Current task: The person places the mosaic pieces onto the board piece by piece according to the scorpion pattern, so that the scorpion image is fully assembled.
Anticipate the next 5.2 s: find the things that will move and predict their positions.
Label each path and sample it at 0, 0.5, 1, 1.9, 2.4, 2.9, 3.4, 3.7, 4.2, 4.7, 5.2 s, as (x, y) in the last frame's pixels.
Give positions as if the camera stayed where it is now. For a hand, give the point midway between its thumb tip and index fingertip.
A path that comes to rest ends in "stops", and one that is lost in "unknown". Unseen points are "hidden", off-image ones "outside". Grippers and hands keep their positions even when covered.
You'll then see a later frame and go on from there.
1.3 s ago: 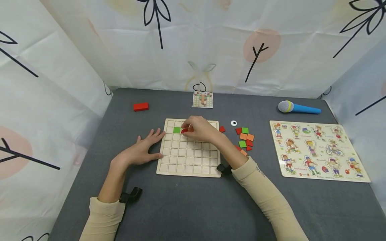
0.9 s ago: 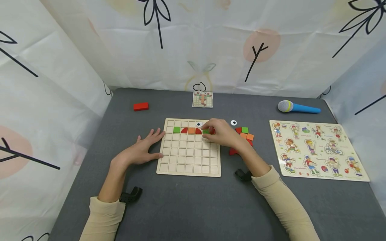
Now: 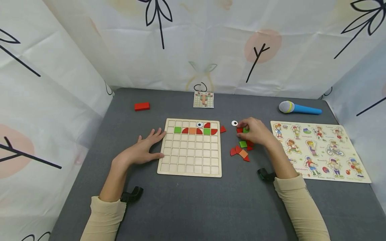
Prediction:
red quarter-circle tile: (239, 131) (235, 130) (212, 128) (180, 123) stops
right hand: (237, 132) (233, 132) (211, 130) (177, 124) (176, 125) (176, 123) (180, 124) (192, 124) (217, 129) (221, 130) (222, 129)

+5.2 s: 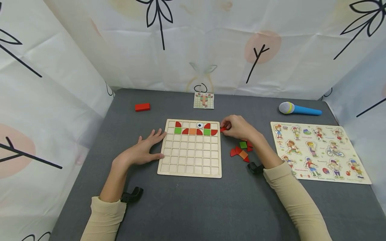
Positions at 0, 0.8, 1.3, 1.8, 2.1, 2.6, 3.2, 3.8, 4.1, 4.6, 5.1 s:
red quarter-circle tile: (223, 129) (215, 131) (195, 132) (178, 130) (172, 129) stops
right hand: (222, 130) (215, 131) (195, 132) (176, 129) (170, 128) (168, 130) (169, 131) (185, 132) (202, 133) (230, 136) (241, 146)

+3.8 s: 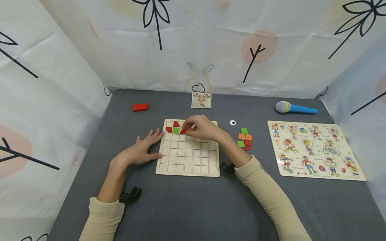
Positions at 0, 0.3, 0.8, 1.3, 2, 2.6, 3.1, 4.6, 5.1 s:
green square tile: (241, 143) (241, 143) (241, 143) (241, 143) (240, 143) (219, 138) (191, 136) (182, 138) (182, 138)
right hand: (183, 132) (199, 132) (227, 135) (238, 145) (238, 144) (217, 139) (189, 137) (196, 138) (217, 135)

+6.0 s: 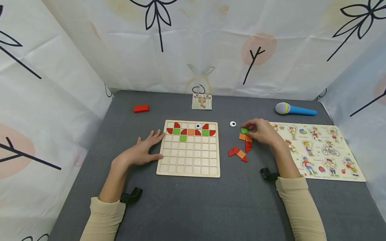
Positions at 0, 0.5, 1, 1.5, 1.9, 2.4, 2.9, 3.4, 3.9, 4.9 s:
green square tile: (244, 131) (244, 129) (228, 133) (210, 139) (200, 139) stops
round white eye piece: (233, 124) (233, 124) (233, 124) (233, 124) (233, 124) (233, 124) (233, 124) (233, 124) (233, 124) (215, 127)
right hand: (244, 131) (244, 130) (228, 134) (209, 140) (199, 140) (196, 140) (206, 135) (224, 126) (231, 124) (214, 127)

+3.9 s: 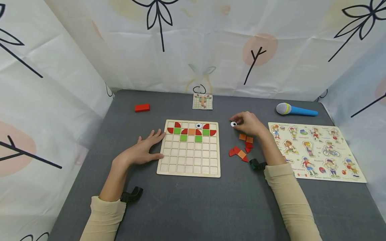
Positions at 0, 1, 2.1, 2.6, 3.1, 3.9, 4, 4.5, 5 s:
round white eye piece: (233, 124) (216, 127) (185, 125) stops
right hand: (232, 124) (215, 127) (182, 126) (182, 125) (184, 125) (215, 131) (220, 134) (233, 150) (236, 150)

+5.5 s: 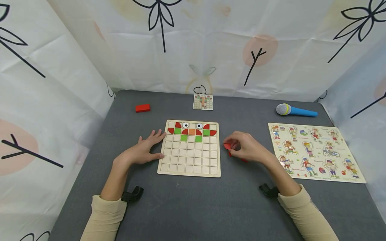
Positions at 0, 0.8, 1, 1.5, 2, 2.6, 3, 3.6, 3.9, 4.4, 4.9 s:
red quarter-circle tile: (227, 146) (200, 146) (199, 146) (198, 146) (198, 146) (198, 146) (198, 146) (198, 146) (198, 146) hidden hidden
red quarter-circle tile: (230, 155) hidden hidden hidden hidden hidden (231, 153) (229, 151) (222, 149) (198, 146) (185, 144)
right hand: (227, 148) (200, 146) (199, 145) (199, 144) (199, 147) (222, 148) (230, 153) (228, 152) (220, 150) (197, 146) (183, 143)

